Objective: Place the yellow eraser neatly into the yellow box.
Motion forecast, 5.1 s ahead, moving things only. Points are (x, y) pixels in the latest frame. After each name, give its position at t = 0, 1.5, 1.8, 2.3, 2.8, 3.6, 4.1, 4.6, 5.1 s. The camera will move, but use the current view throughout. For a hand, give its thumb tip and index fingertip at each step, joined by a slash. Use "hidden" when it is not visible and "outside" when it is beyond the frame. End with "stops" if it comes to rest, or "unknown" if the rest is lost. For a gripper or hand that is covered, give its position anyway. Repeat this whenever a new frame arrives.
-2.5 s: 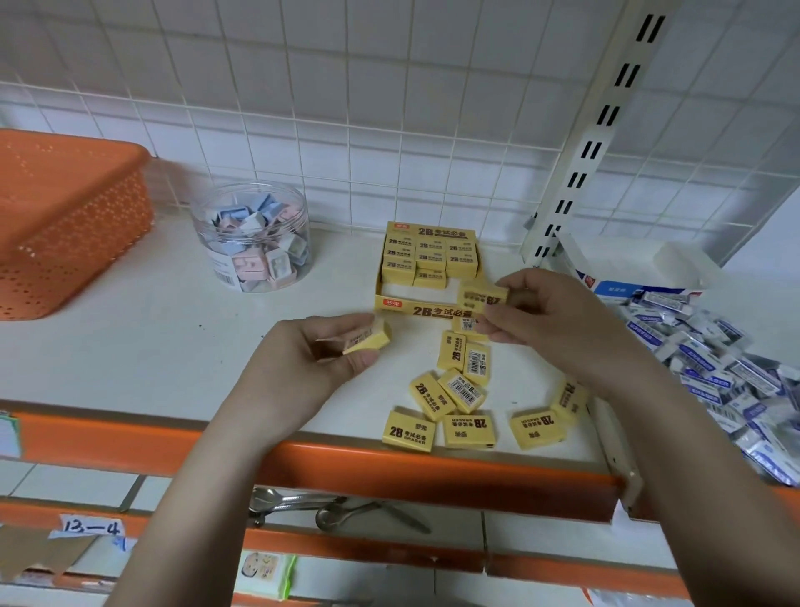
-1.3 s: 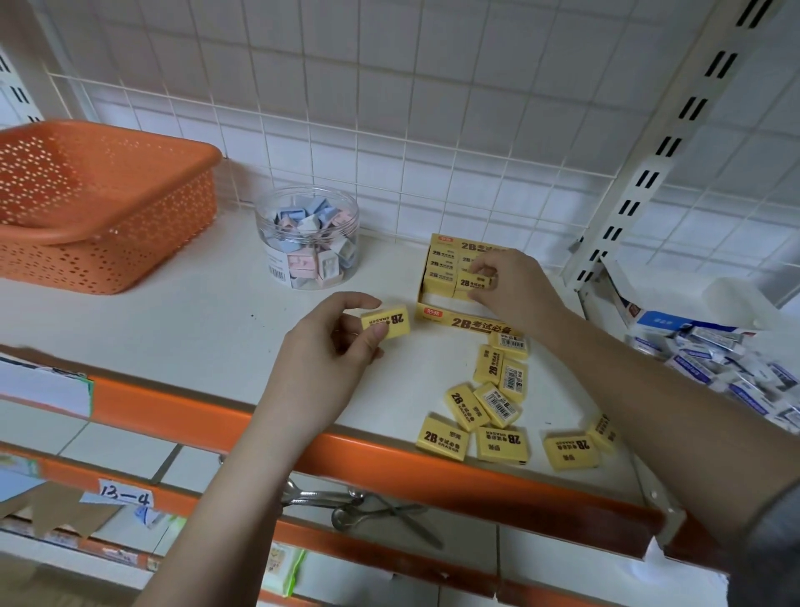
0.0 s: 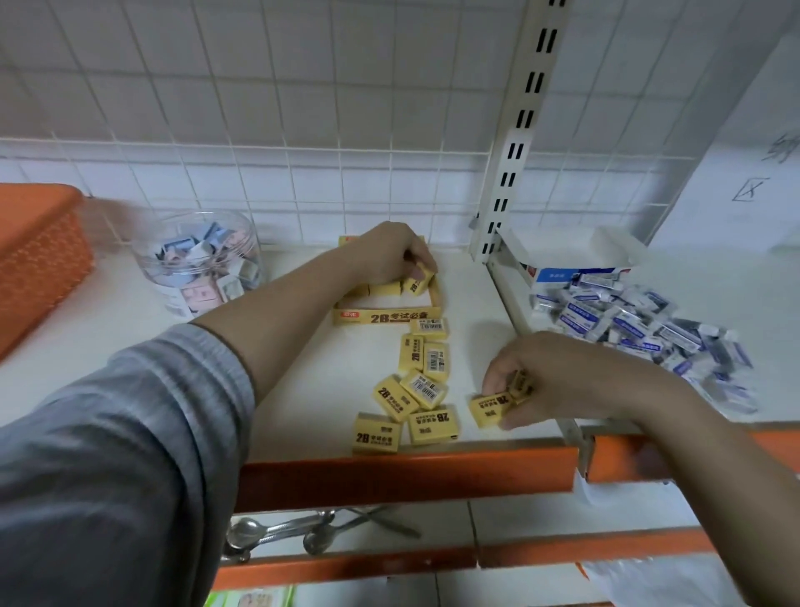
yellow 2B eraser: (492, 408) (480, 296) (471, 287) (438, 243) (423, 267) (415, 275) stops
yellow 2B eraser: (395, 398) (395, 398) (396, 398) (344, 357) (315, 338) (315, 324) (364, 293) (356, 296) (355, 295)
yellow 2B eraser: (520, 383) (520, 383) (520, 383) (520, 383) (520, 383) (520, 383) (520, 383) (518, 382) (493, 332)
left hand: (420, 273)/(434, 267) (409, 352)/(420, 344) (386, 410)/(418, 380) (352, 369)/(356, 348) (330, 343)/(325, 325) (320, 340)/(321, 309) (367, 296)/(367, 271) (337, 288)/(345, 282) (345, 291)/(346, 296)
right hand: (492, 424)/(475, 393) (476, 309)/(474, 286) (465, 298)/(465, 276) (433, 254)/(438, 243) (418, 260)/(413, 251) (416, 283)/(405, 265) (470, 371)/(456, 344) (513, 407)/(497, 371) (483, 348)/(467, 331)

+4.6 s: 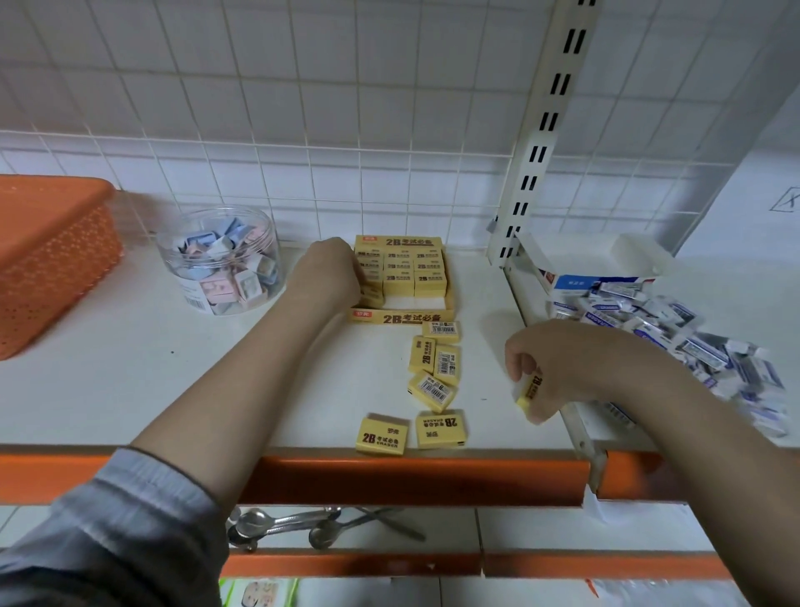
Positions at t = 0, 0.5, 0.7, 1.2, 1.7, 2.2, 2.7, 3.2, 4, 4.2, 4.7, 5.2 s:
yellow 2B eraser: (530, 390) (506, 339) (499, 320) (481, 323) (464, 310) (426, 302) (373, 286) (364, 290) stops
yellow 2B eraser: (382, 436) (382, 436) (382, 436) (385, 440) (372, 442) (328, 353) (315, 342) (315, 326) (361, 302) (371, 305) (401, 277) (403, 299)
yellow 2B eraser: (446, 363) (446, 363) (446, 363) (446, 363) (446, 363) (446, 363) (446, 363) (446, 363) (450, 357) (458, 356) (482, 341) (492, 341)
left hand: (351, 287)/(360, 282) (359, 290)/(360, 295) (380, 335)/(392, 337) (396, 462)/(403, 422) (388, 436)/(398, 421) (327, 344)/(337, 334) (311, 331)/(313, 327) (317, 340)/(305, 313) (379, 326)/(373, 280) (370, 322)/(372, 292) (396, 283)/(406, 255) (405, 289)/(416, 289)
right hand: (524, 416)/(509, 378) (495, 354)/(480, 336) (482, 326)/(468, 318) (473, 336)/(463, 295) (458, 309)/(445, 294) (419, 321)/(415, 285) (367, 296)/(368, 270) (382, 290)/(378, 282) (431, 373)/(438, 344) (440, 373)/(443, 339) (469, 357)/(461, 327) (482, 356)/(473, 328)

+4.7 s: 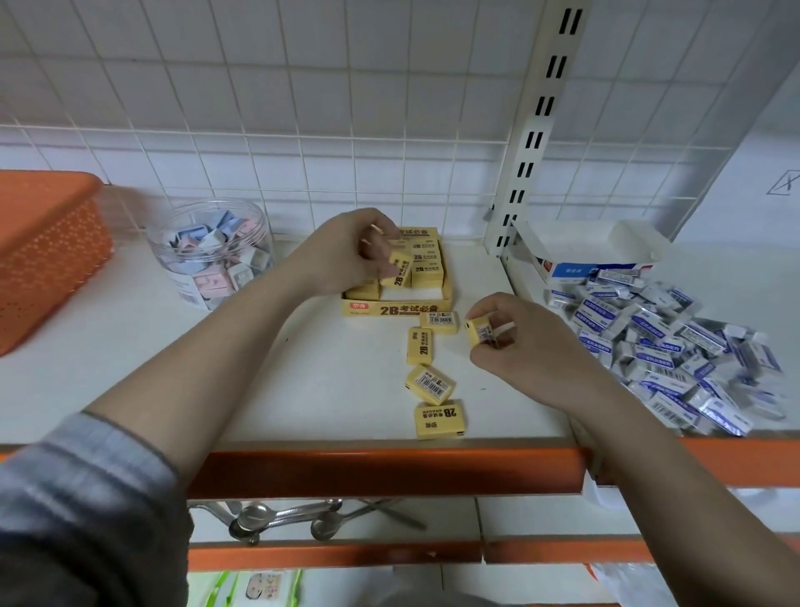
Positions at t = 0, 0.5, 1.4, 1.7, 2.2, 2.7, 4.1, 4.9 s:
yellow 2B eraser: (398, 268) (400, 291) (395, 290) (393, 290) (393, 290) (393, 290) hidden hidden
yellow 2B eraser: (480, 330) (490, 331) (509, 306) (526, 298) (491, 285) (423, 285) (394, 288) (395, 285)
yellow 2B eraser: (429, 384) (429, 384) (429, 384) (431, 384) (392, 360) (320, 344) (311, 348) (319, 301)
left hand: (392, 274)/(402, 245) (401, 280)/(413, 280) (411, 296)/(416, 295) (434, 402)/(452, 380) (398, 370)/(406, 340) (327, 352)/(331, 322) (324, 354)/(326, 327) (323, 302)/(334, 296)
right hand: (467, 347)/(458, 317) (480, 346)/(470, 318) (502, 323)/(498, 285) (515, 312)/(512, 271) (473, 295)/(481, 269) (431, 303)/(429, 273) (390, 282)/(387, 279) (408, 291)/(405, 286)

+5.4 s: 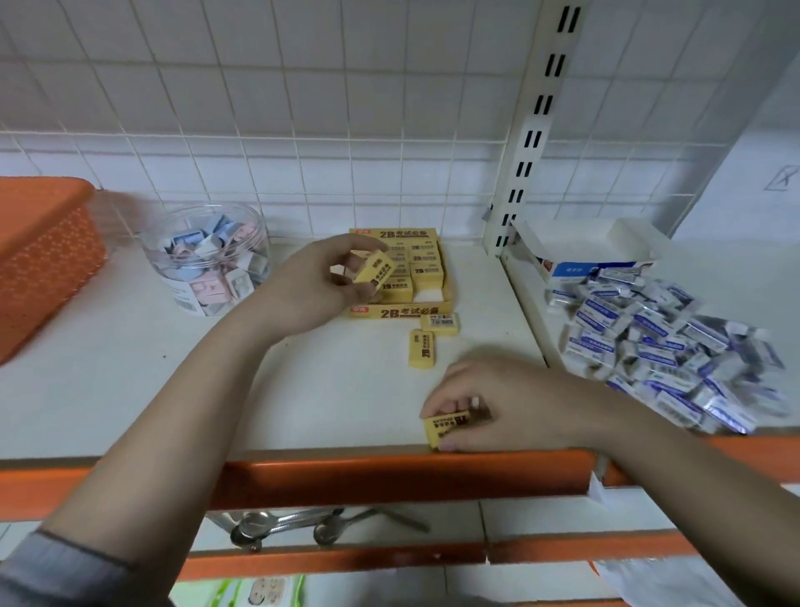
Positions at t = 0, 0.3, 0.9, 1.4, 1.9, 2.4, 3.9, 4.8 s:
yellow 2B eraser: (375, 270) (423, 264) (430, 291) (430, 285) (430, 291) (430, 291) hidden hidden
yellow 2B eraser: (446, 428) (472, 376) (508, 347) (519, 339) (520, 318) (510, 307) (428, 280) (427, 282)
yellow 2B eraser: (421, 349) (421, 349) (421, 349) (421, 349) (421, 349) (421, 349) (336, 307) (371, 281)
left hand: (375, 287)/(390, 252) (428, 262)/(421, 253) (434, 287)/(435, 279) (429, 295)/(432, 269) (433, 271)/(433, 256) (413, 291)/(415, 300) (353, 322)/(345, 291) (378, 296)/(369, 272)
right hand: (430, 444)/(413, 417) (466, 389)/(464, 374) (502, 345)/(496, 338) (513, 332)/(509, 324) (507, 322)/(501, 308) (503, 317)/(494, 288) (426, 283)/(420, 263) (434, 340)/(424, 313)

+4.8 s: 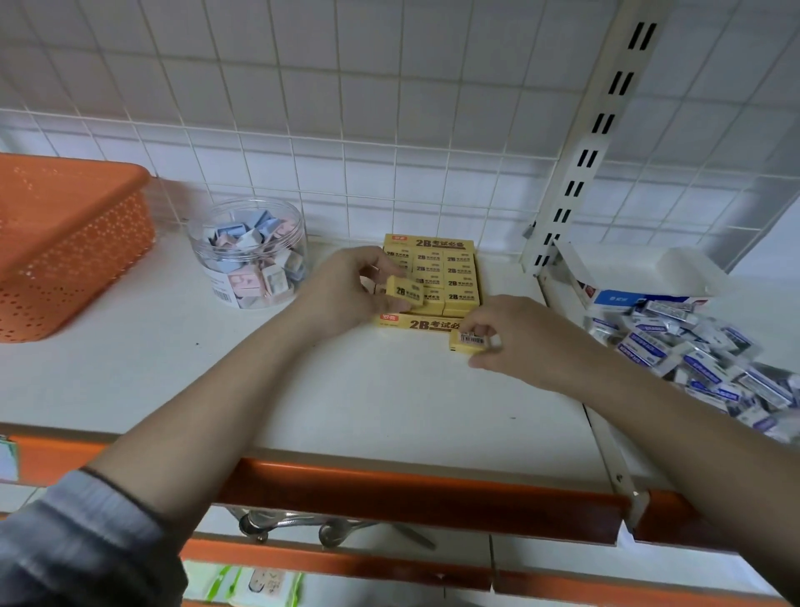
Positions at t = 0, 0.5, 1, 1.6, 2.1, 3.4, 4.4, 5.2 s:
yellow 2B eraser: (405, 290) (405, 307) (399, 305) (410, 284) (463, 289) (395, 306) (395, 310) hidden
yellow 2B eraser: (470, 340) (467, 344) (469, 346) (469, 346) (469, 346) (469, 346) (465, 313) (398, 306)
left hand: (409, 306)/(404, 281) (393, 300)/(402, 298) (389, 293)/(395, 272) (395, 281)/(400, 269) (400, 304)/(403, 259) (366, 291)/(390, 284) (367, 292)/(380, 284) (360, 304)/(370, 295)
right hand: (463, 357)/(454, 328) (469, 352)/(449, 327) (409, 300)/(412, 304) (411, 284)/(426, 276) (468, 281)/(473, 278) (394, 305)/(414, 294) (469, 308)/(456, 301) (405, 297)/(408, 306)

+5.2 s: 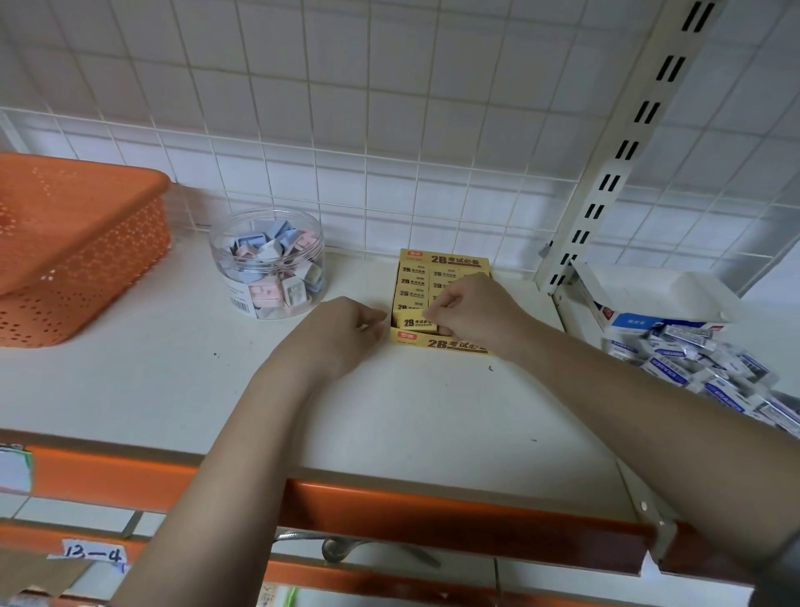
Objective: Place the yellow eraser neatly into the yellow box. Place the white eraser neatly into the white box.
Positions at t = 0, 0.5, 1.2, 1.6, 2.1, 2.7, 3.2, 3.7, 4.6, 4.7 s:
white eraser with blue label: hidden hidden hidden hidden hidden (640, 362) (667, 359) (717, 357) (686, 341) (683, 340)
white eraser with blue label: hidden hidden hidden hidden hidden outside (789, 414) outside (777, 297) (710, 275)
left hand: (381, 319)/(389, 309) (388, 325)/(397, 313) (382, 337)/(415, 335) (370, 314)/(417, 293) (425, 298)/(452, 288) (649, 356)/(665, 336) (675, 362)/(672, 343) (715, 377)/(728, 334) (686, 348)/(709, 326) (678, 347)/(701, 320)
right hand: (425, 312)/(428, 322) (421, 309)/(448, 322) (449, 323)/(455, 332) (490, 324)/(466, 316) (540, 317)/(534, 308) outside (778, 419)/(762, 374) outside (767, 313)/(792, 288) (707, 289)/(718, 270)

